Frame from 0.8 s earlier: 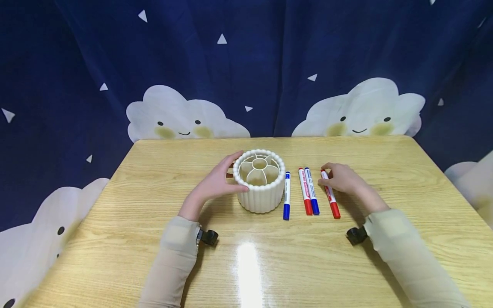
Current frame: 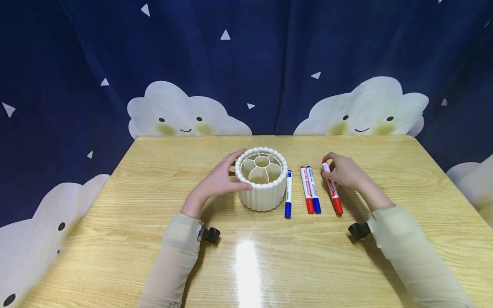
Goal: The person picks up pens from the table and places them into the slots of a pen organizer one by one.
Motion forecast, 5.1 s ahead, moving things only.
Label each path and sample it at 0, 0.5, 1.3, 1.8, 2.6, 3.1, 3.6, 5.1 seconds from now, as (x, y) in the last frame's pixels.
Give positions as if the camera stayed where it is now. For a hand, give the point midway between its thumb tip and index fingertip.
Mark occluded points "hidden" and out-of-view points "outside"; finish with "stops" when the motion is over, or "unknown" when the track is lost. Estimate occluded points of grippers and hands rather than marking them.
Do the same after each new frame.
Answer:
red-capped whiteboard marker: (332, 189) (328, 176) (311, 158) (297, 139) (282, 125) (272, 136) (267, 145) (267, 152)
right hand: (325, 168) (322, 154) (308, 135) (300, 118) (287, 106) (274, 122) (268, 137) (292, 147)

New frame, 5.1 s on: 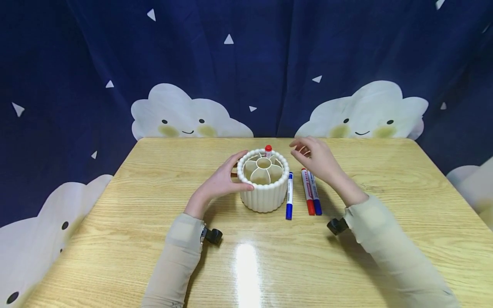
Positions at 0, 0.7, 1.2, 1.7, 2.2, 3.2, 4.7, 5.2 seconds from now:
blue-capped whiteboard marker: (314, 192) (314, 192) (314, 191) (316, 188) (317, 174) (305, 148) (280, 148) (276, 154)
right hand: (293, 149) (309, 166) (309, 172) (312, 168) (314, 152) (306, 123) (282, 135) (279, 148)

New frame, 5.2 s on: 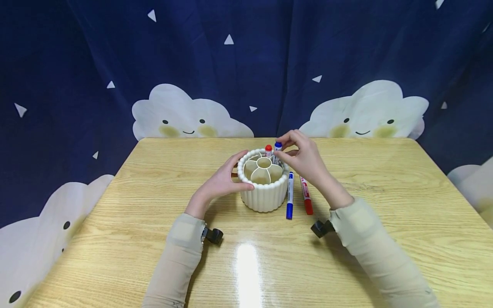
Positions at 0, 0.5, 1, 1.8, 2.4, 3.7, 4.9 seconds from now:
red-capped whiteboard marker: (306, 192) (306, 192) (306, 192) (306, 192) (306, 192) (308, 170) (283, 151)
right hand: (279, 148) (277, 154) (289, 145) (302, 166) (302, 173) (308, 148) (288, 130)

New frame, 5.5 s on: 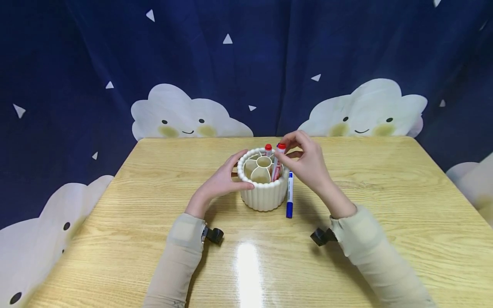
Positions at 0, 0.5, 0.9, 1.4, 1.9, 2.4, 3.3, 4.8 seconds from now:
blue-capped whiteboard marker: (290, 194) (290, 194) (290, 194) (290, 194) (290, 194) (298, 189) (298, 172) (264, 162)
right hand: (281, 149) (278, 161) (290, 152) (294, 167) (291, 175) (296, 168) (296, 147) (264, 149)

